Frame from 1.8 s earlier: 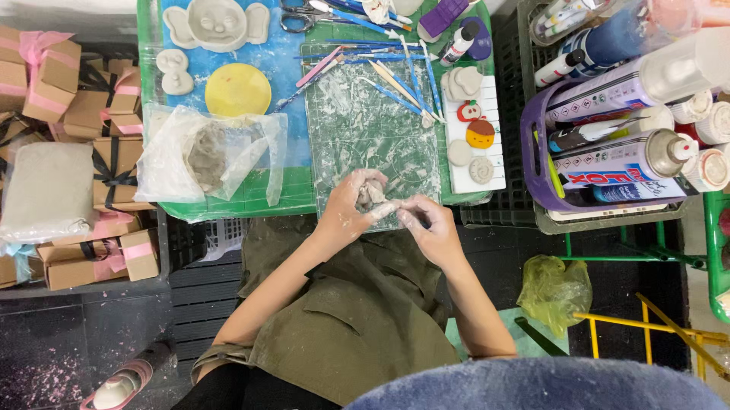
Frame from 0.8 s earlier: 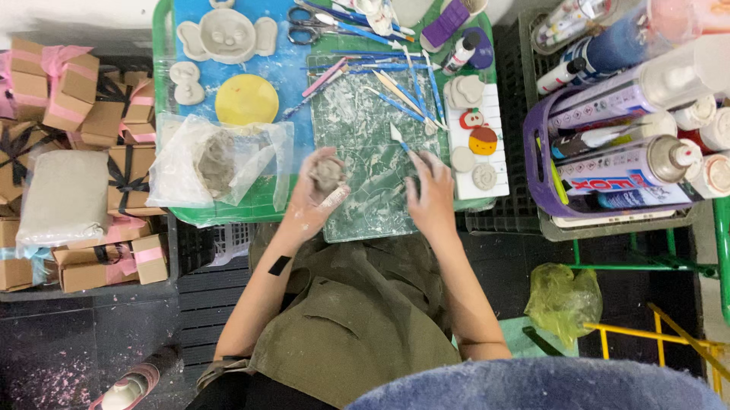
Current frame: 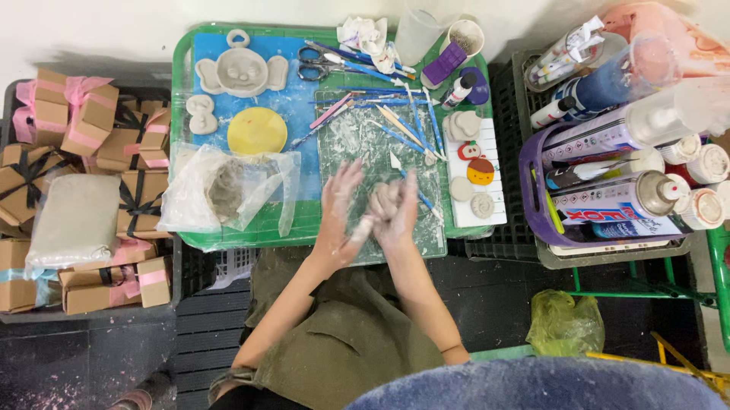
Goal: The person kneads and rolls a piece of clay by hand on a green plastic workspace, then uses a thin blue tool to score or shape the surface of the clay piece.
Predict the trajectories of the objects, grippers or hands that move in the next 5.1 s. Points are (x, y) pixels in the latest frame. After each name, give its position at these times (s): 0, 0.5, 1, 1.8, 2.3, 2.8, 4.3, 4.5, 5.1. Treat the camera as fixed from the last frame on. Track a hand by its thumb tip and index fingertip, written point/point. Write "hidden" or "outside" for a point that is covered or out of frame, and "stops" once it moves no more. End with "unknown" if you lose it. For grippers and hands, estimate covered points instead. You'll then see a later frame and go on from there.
lump of gray clay: (386, 202) (333, 195) (368, 203) (335, 194) (369, 217) (390, 233) (391, 216) (376, 193) (362, 178)
left hand: (369, 219)/(360, 173) (315, 173)/(337, 172) (346, 196)/(367, 192) (316, 170)/(340, 172) (371, 226)/(372, 202) (399, 253)/(397, 218) (354, 197)/(375, 183) (361, 170)/(388, 175) (353, 156)/(369, 162)
right hand: (415, 167)/(397, 199) (380, 205)/(360, 185) (389, 184)/(364, 173) (409, 188)/(384, 176) (440, 166)/(408, 152) (440, 178)/(407, 165) (381, 200)/(390, 194) (383, 176)/(379, 178) (396, 199)/(395, 151)

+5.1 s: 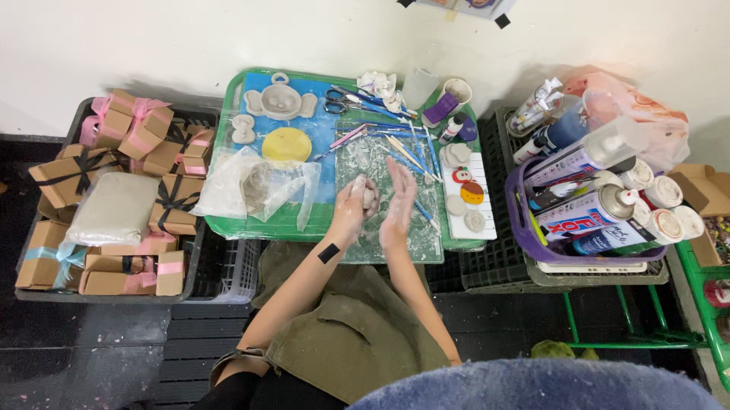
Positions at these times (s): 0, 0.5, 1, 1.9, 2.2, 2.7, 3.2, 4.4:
lump of gray clay: (367, 198) (386, 201) (346, 190) (382, 181) (361, 194) (390, 197) (362, 190) (389, 198)
left hand: (361, 178)/(374, 186) (389, 209)/(387, 181) (334, 163)/(345, 175) (373, 198)/(371, 173) (364, 200)/(367, 181) (390, 211)/(382, 170) (347, 182)/(372, 187) (382, 206)/(382, 186)
right hand: (397, 197)/(397, 164) (413, 174)/(397, 199) (396, 171)/(390, 153) (411, 188)/(396, 177) (401, 186)/(385, 184) (409, 184)/(389, 185) (388, 210)/(382, 179) (383, 201)/(384, 190)

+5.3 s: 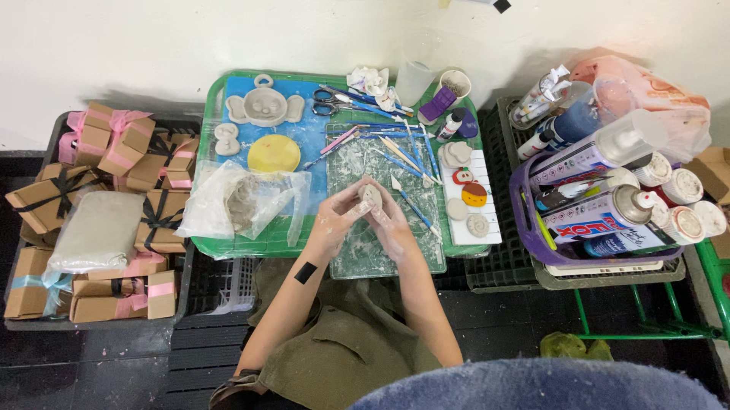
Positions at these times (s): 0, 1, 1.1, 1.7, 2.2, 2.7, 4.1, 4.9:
lump of gray clay: (371, 197) (381, 206) (385, 206) (389, 210) (356, 205) (347, 215) (360, 201) (344, 212)
left hand: (369, 204)/(368, 181) (366, 205)/(362, 179) (358, 200)/(355, 177) (355, 196)/(358, 182) (342, 190)/(357, 182) (337, 196)/(348, 223) (354, 198)/(361, 185) (331, 190)/(344, 198)
right hand: (368, 202)/(367, 182) (377, 202)/(373, 189) (379, 203)/(375, 194) (416, 192)/(378, 193) (409, 207)/(367, 182) (392, 190)/(363, 184) (391, 194)/(372, 184) (431, 202)/(409, 189)

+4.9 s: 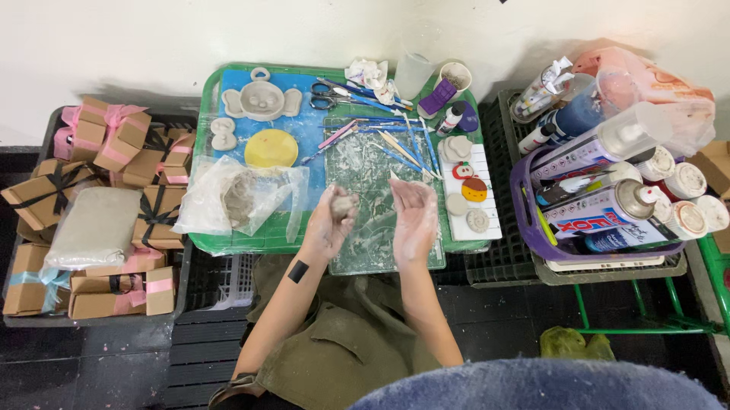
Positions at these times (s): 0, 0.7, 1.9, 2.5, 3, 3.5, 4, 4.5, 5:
lump of gray clay: (343, 206) (403, 202) (372, 213) (366, 205) (363, 203) (365, 196) (367, 200) (388, 182) (477, 209)
left hand: (331, 183)/(344, 192) (350, 195)/(361, 179) (338, 211)/(348, 191) (336, 214)/(345, 196) (336, 213)/(346, 195) (338, 216)/(346, 192) (339, 213)/(347, 190) (340, 215)/(348, 193) (396, 192)/(410, 181)
right hand: (432, 196)/(410, 183) (412, 184)/(395, 184) (362, 217)/(358, 199) (368, 179)/(357, 161) (367, 170)/(355, 159) (368, 151)/(360, 139) (358, 220)/(360, 189) (393, 170)/(383, 168) (506, 190)/(487, 206)

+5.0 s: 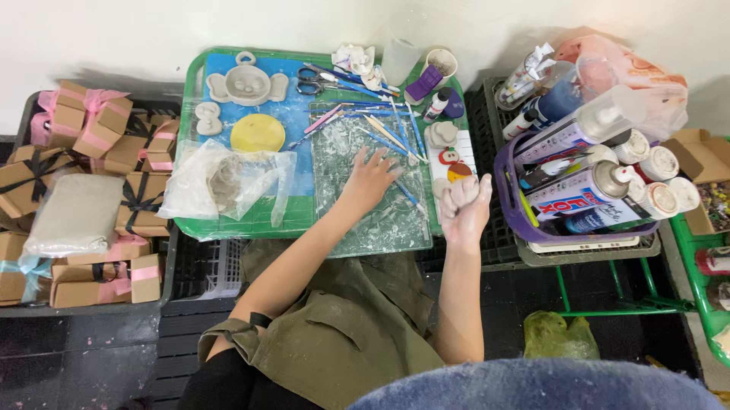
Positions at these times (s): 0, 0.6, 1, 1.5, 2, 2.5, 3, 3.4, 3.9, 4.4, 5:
lump of gray clay: (462, 194) (453, 199) (417, 194) (375, 189) (378, 188) (378, 188) (370, 187) (376, 183) (379, 183) (419, 178) (429, 213)
blue sculpting tool with white blade: (405, 190) (326, 150) (325, 146) (381, 162) (396, 185) (397, 189) (304, 130) (309, 114) (292, 122) stops
left hand: (382, 180)/(397, 168) (311, 156)/(311, 150) (307, 154)/(307, 145) (349, 179)/(352, 168) (370, 201)/(366, 193) (369, 216)/(373, 209) (295, 137)/(293, 135) (300, 127)/(289, 120) (338, 188)/(342, 176) (328, 194)/(331, 177) (331, 190)/(331, 172)
right hand: (489, 175)/(472, 191) (473, 171)/(454, 174) (382, 216)/(390, 198) (381, 189)/(385, 167) (384, 199)/(384, 194) (379, 208)/(381, 206) (361, 206)/(371, 178) (372, 191)/(376, 173) (376, 189)/(382, 174) (432, 159)/(410, 155) (440, 193)/(428, 201)

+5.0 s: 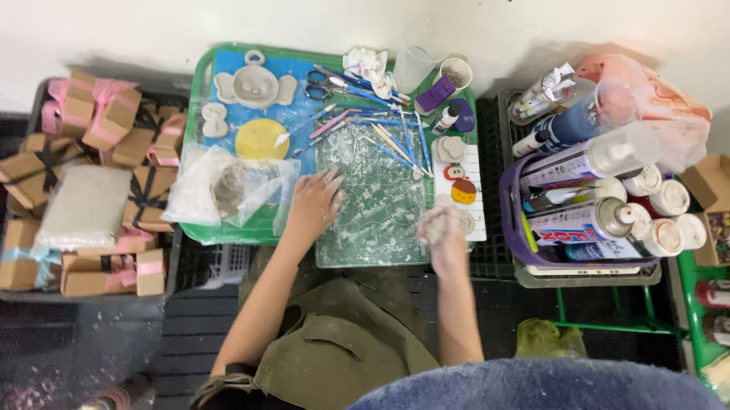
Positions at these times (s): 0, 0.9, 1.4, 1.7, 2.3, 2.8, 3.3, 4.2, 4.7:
lump of gray clay: (436, 225) (375, 196) (414, 191) (601, 240) (378, 190) (380, 188) (538, 167) (358, 181) (557, 197)
right hand: (449, 206)/(436, 213) (388, 230)/(397, 207) (423, 183)/(414, 177) (574, 220)/(576, 203) (374, 204)/(393, 175) (372, 194)/(381, 174) (563, 175)/(549, 150) (349, 195)/(350, 171) (581, 203)/(587, 186)

